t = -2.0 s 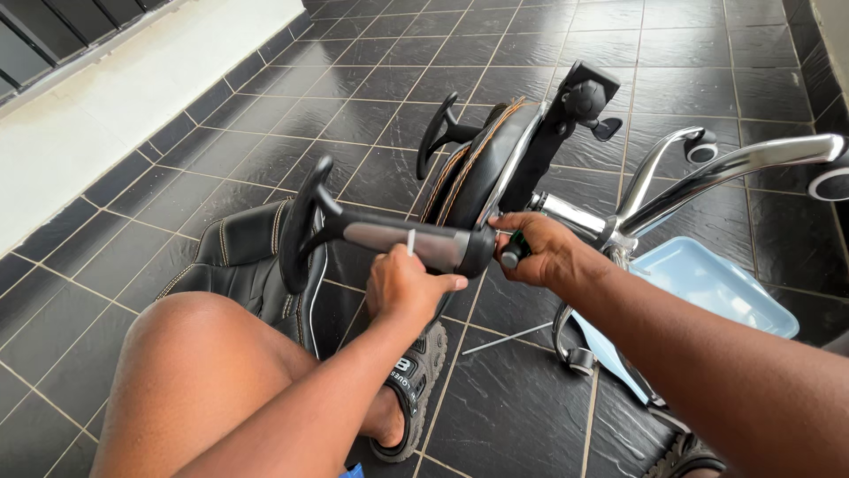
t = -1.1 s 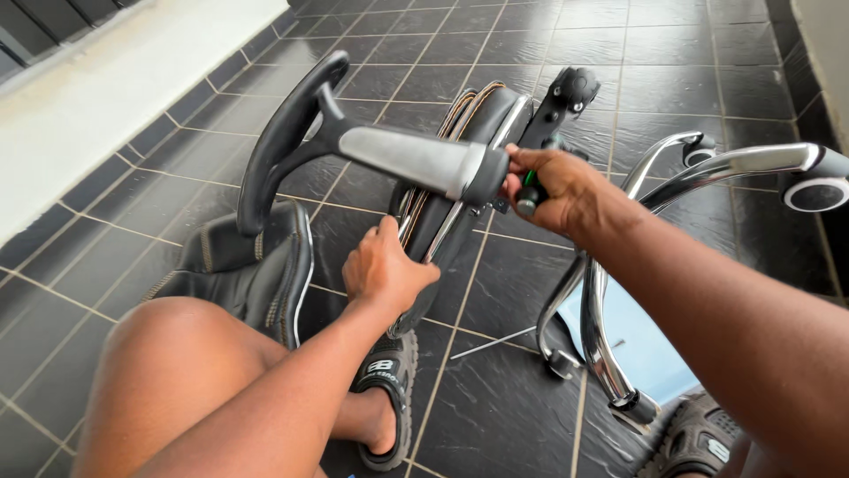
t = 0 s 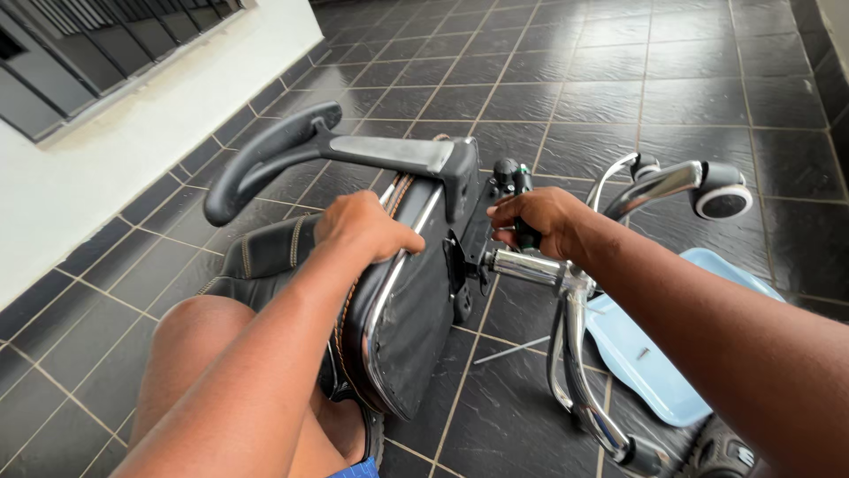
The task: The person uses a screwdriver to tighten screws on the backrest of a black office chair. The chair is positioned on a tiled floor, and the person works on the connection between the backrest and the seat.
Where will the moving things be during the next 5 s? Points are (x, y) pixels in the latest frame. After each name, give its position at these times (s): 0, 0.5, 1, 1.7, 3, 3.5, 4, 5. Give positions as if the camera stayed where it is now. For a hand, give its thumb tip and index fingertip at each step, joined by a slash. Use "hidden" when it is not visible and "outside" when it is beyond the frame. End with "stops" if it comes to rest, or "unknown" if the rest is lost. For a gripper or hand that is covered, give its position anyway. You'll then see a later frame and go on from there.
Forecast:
black and green screwdriver handle: (525, 212) (524, 222) (552, 199) (550, 251) (533, 231) (555, 256) (553, 245) (555, 266)
left hand: (421, 247)/(374, 221) (418, 259)/(370, 217) (416, 262)/(366, 215) (399, 269)/(367, 234) (417, 254)/(357, 216) (410, 263)/(359, 217) (420, 251)/(367, 203) (416, 249)/(366, 212)
right hand: (492, 209)/(492, 213) (490, 220)/(487, 222) (530, 218)/(548, 202) (575, 260)/(574, 258) (562, 248)/(557, 255) (574, 261)/(588, 263) (577, 256)/(560, 241) (573, 257)/(563, 231)

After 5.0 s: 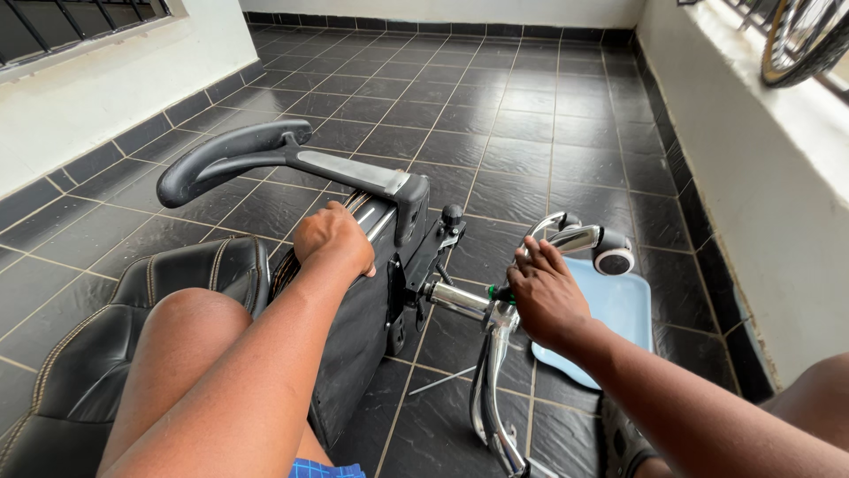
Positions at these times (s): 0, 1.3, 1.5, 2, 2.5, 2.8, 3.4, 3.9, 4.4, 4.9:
black office chair with chrome wheeled base: (391, 285) (392, 301) (393, 303) (408, 299) (407, 293) (406, 294) (400, 304) (404, 301) (408, 303) (415, 314)
black and green screwdriver handle: (504, 293) (510, 296) (512, 302) (532, 302) (539, 289) (526, 290) (528, 314) (535, 313) (543, 312) (520, 275)
left hand: (376, 269)/(325, 227) (370, 271)/(343, 229) (372, 273)/(348, 231) (381, 281)/(352, 237) (369, 287)/(346, 245) (364, 290)/(343, 242) (342, 306)/(329, 275) (356, 279)/(353, 242) (378, 299)/(344, 261) (354, 274)/(354, 266)
right hand: (521, 286)/(512, 262) (525, 297)/(538, 301) (538, 314)/(543, 312) (569, 326)/(563, 324) (575, 327)/(577, 312) (572, 322)/(569, 315) (558, 356)/(570, 342) (556, 350)/(554, 338) (565, 351)/(565, 344) (495, 305)/(512, 305)

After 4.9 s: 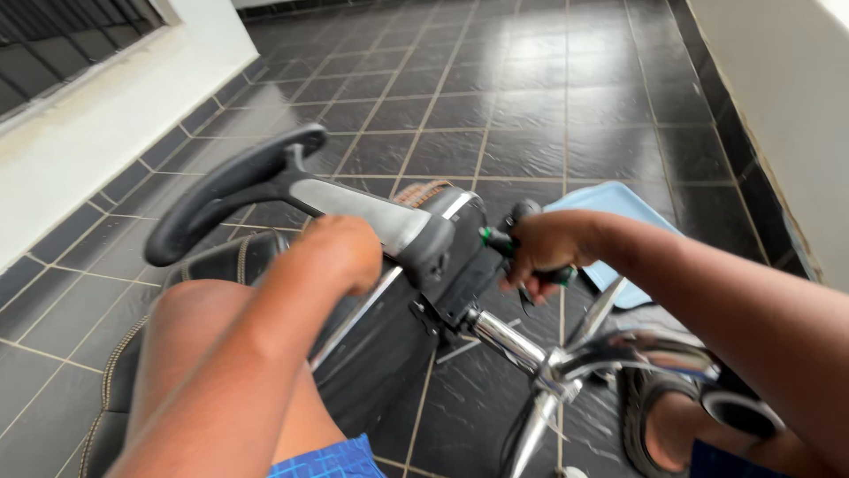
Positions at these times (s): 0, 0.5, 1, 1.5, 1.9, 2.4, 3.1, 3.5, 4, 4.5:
black and green screwdriver handle: (524, 255) (534, 241) (520, 246) (512, 294) (513, 289) (515, 294) (507, 282) (510, 281) (520, 287) (559, 279)
silver hex key: hidden (470, 302) (477, 278) (461, 292) (469, 285) (465, 283) (455, 280) (467, 282) (472, 293) (474, 289)
left hand: (343, 281)/(344, 271) (476, 274)/(484, 274) (467, 261)/(466, 253) (458, 291)/(436, 268) (460, 275)/(447, 257) (456, 276)/(446, 258) (449, 272)/(440, 262) (465, 264)/(470, 270) (469, 278)/(479, 285) (474, 276)/(482, 282)
right hand: (500, 291)/(519, 288) (505, 243)/(508, 251) (505, 262)/(507, 268) (494, 315)/(491, 311) (499, 316)/(494, 309) (503, 321)/(501, 311) (519, 332)/(520, 304) (520, 329)/(522, 285) (521, 332)/(532, 315) (588, 303)/(565, 277)

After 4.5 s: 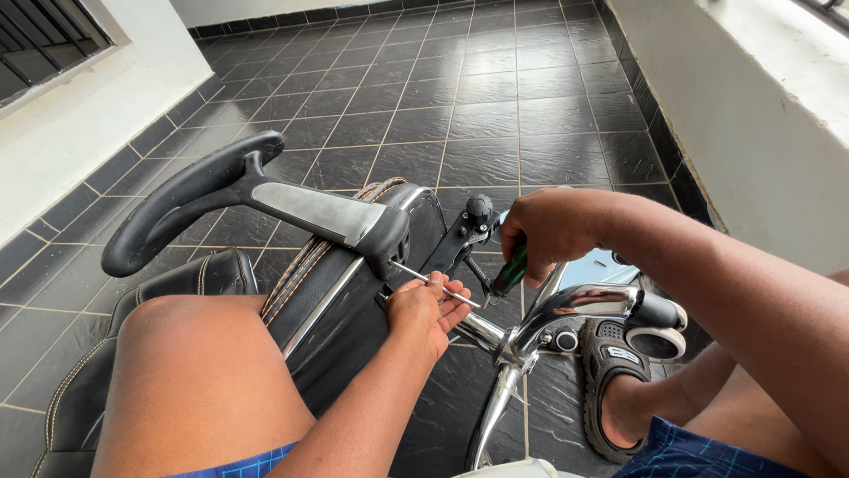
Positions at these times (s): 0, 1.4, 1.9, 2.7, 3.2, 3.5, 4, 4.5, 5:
black and green screwdriver handle: (512, 268) hidden hidden (485, 302) (486, 307) (485, 313) (495, 290) (506, 265) (508, 276)
silver hex key: (438, 285) (433, 289) (433, 289) (434, 290) (436, 296) (433, 301) (451, 311) (452, 298) (449, 283)
left hand: (437, 273)/(446, 279) (409, 265)/(434, 281) (402, 271)/(429, 285) (395, 274)/(429, 286) (395, 276)/(429, 289) (397, 280)/(429, 295) (404, 287)/(433, 292) (432, 282)/(436, 282) (414, 260)/(441, 271)
right hand: (538, 288)/(517, 267) (500, 315)/(501, 287) (509, 309)/(512, 298) (497, 298)/(502, 286) (505, 307)/(506, 301) (511, 315)/(502, 312) (500, 276)/(507, 232) (494, 319)/(492, 257) (499, 313)/(503, 254)

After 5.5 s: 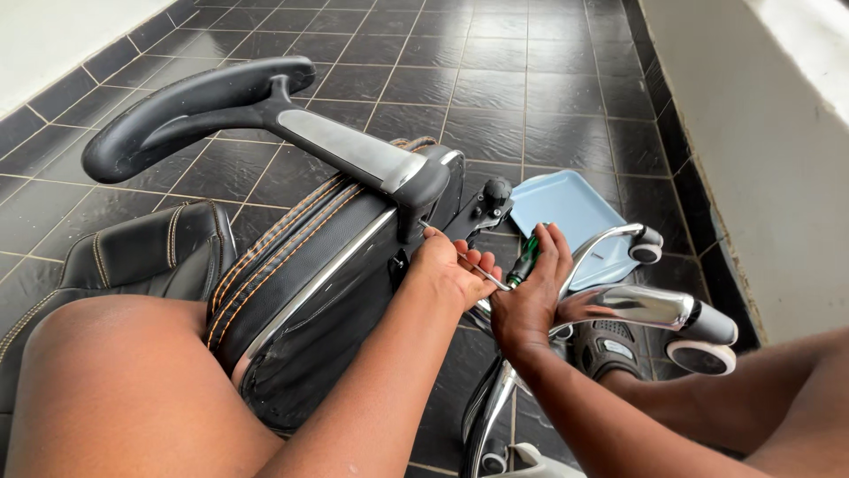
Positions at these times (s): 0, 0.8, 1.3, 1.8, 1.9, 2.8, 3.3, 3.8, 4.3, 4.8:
black and green screwdriver handle: (525, 259) (521, 268) (520, 268) (516, 274) (517, 273) (511, 288) (511, 290) (505, 296) (499, 303) (486, 321)
left hand: (433, 231)/(461, 246) (430, 232)/(462, 249) (429, 231)/(469, 251) (426, 230)/(469, 247) (426, 230)/(468, 247) (444, 235)/(466, 240) (401, 242)/(438, 216) (399, 244)/(434, 218) stops
right hand: (495, 272)/(540, 225) (491, 256)/(516, 247) (488, 254)/(514, 244) (489, 262)/(509, 251) (488, 257)/(509, 256) (491, 275)/(493, 290) (487, 275)/(487, 276) (480, 287)/(475, 304) (473, 306)/(464, 313) (468, 314)/(456, 321)

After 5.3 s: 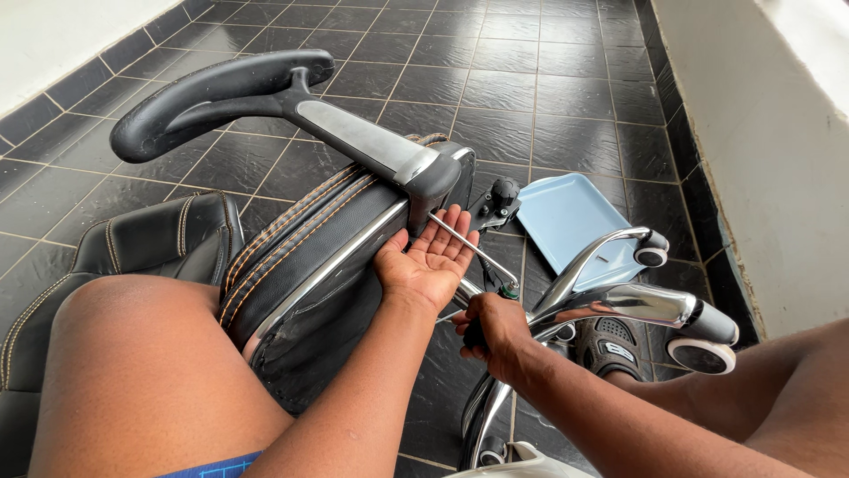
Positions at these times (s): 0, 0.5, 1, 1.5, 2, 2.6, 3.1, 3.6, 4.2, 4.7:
black and green screwdriver handle: (488, 319) (490, 310) (496, 301) (508, 293) (500, 294) (493, 290) (481, 307) (479, 311) (485, 297) (497, 278)
silver hex key: (474, 247) (476, 245) (476, 246) (479, 242) (479, 243) (480, 235) (474, 238) (478, 235) (465, 236) (483, 224)
left hand: (403, 234)/(443, 211) (411, 226)/(445, 209) (442, 219)/(447, 212) (448, 217)/(452, 210) (436, 209)/(452, 206) (449, 212)/(454, 203) (448, 212)/(451, 210) (443, 207)/(451, 206) (443, 211)/(450, 212) (444, 197)/(459, 200)
right hand: (473, 309)/(457, 318) (481, 293)/(468, 304) (483, 278)/(476, 299) (493, 268)/(487, 289) (484, 271)/(478, 297) (480, 268)/(473, 293) (469, 283)/(462, 294) (469, 283)/(466, 294) (482, 254)/(477, 261) (461, 285)/(518, 236)

